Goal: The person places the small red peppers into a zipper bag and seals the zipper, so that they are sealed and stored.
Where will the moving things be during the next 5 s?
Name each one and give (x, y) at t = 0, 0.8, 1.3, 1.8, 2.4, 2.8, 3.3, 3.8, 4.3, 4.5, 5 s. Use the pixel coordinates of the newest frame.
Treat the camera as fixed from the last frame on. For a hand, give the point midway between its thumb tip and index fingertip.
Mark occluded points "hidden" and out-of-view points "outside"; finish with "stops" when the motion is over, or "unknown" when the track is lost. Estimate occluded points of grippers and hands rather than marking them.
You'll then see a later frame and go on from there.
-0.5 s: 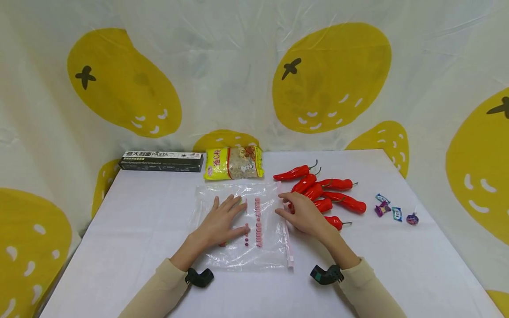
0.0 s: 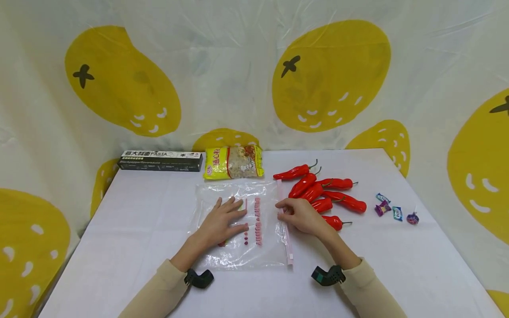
red pepper: (332, 223) (332, 223) (332, 223) (332, 223) (332, 223) (315, 226) (296, 216) (263, 226) (256, 242) stops
left hand: (252, 221) (245, 217) (240, 207) (239, 207) (241, 209) stops
right hand: (282, 213) (289, 202) (284, 212) (294, 206) (336, 221) (337, 230) (317, 221) (285, 224) (281, 234) (280, 235) (287, 226)

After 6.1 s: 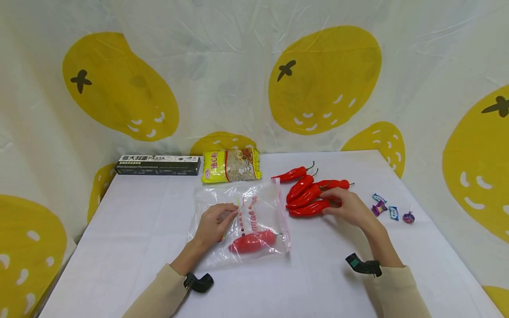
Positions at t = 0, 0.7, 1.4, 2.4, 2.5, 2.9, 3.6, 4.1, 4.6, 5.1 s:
red pepper: (310, 208) (311, 212) (292, 213) (252, 226) stops
red pepper: (305, 197) (305, 197) (305, 197) (305, 197) (305, 197) (305, 197) (305, 197) (304, 200) (305, 199) (284, 205)
right hand: (327, 204) (327, 212) (309, 214) (274, 223) (274, 223) (286, 211) (317, 193) (317, 198) (318, 197) (299, 204)

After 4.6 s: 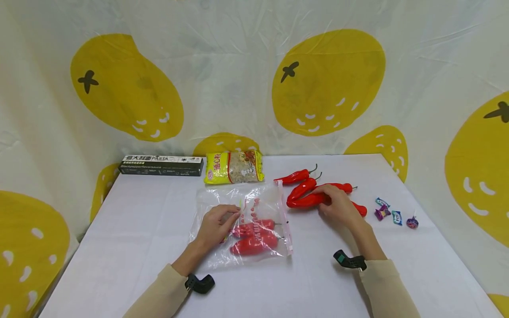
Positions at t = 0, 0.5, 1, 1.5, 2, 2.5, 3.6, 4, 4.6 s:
red pepper: (308, 201) (287, 207) (261, 213) (255, 215) stops
red pepper: (301, 189) (301, 189) (301, 189) (301, 189) (301, 189) (301, 191) (301, 190) (302, 191) (278, 199)
right hand: (321, 200) (301, 206) (283, 211) (275, 213) (295, 197) (310, 184) (313, 188) (312, 190) (292, 200)

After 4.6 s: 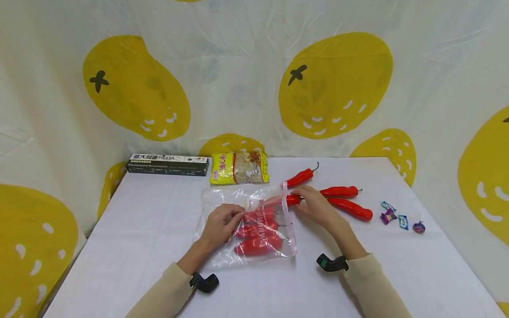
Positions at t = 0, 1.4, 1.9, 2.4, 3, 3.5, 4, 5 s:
red pepper: (283, 201) (252, 200) stops
red pepper: (299, 178) (299, 178) (299, 178) (300, 178) (298, 177) (309, 180) (313, 196) (267, 202)
right hand: (297, 202) (290, 201) (305, 184) (312, 175) (313, 177) (325, 181) (329, 196) (289, 203)

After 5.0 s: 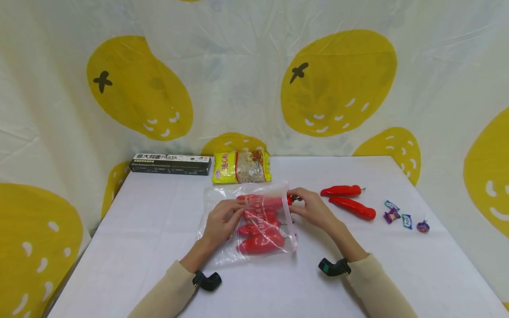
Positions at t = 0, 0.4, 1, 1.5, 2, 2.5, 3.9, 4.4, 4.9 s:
red pepper: (269, 202) (262, 203) (256, 204) stops
red pepper: (354, 208) (354, 208) (354, 208) (354, 208) (354, 208) (352, 206) (300, 209) (270, 215) (262, 218)
right hand: (291, 202) (288, 204) (284, 206) (304, 195) (349, 195) (374, 211) (320, 212) (291, 215) (286, 217)

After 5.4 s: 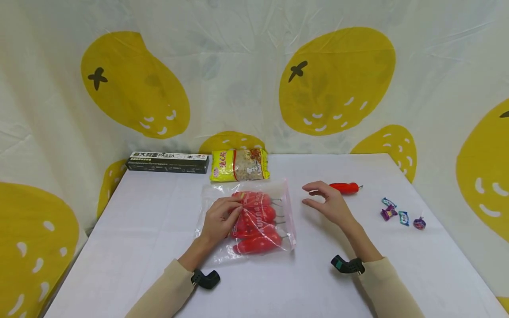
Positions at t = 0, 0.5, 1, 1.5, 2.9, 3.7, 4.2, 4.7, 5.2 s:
red pepper: (343, 188) (343, 188) (339, 188) (335, 191) (285, 219) (264, 228) (243, 240) stops
left hand: (246, 208) (246, 208) (246, 208) (246, 208) (246, 208) (245, 207) (249, 206) (292, 251) (296, 259)
right hand: (310, 196) (344, 184) (354, 189) (354, 194) (303, 217) (287, 223) (297, 208) (295, 184) (294, 188)

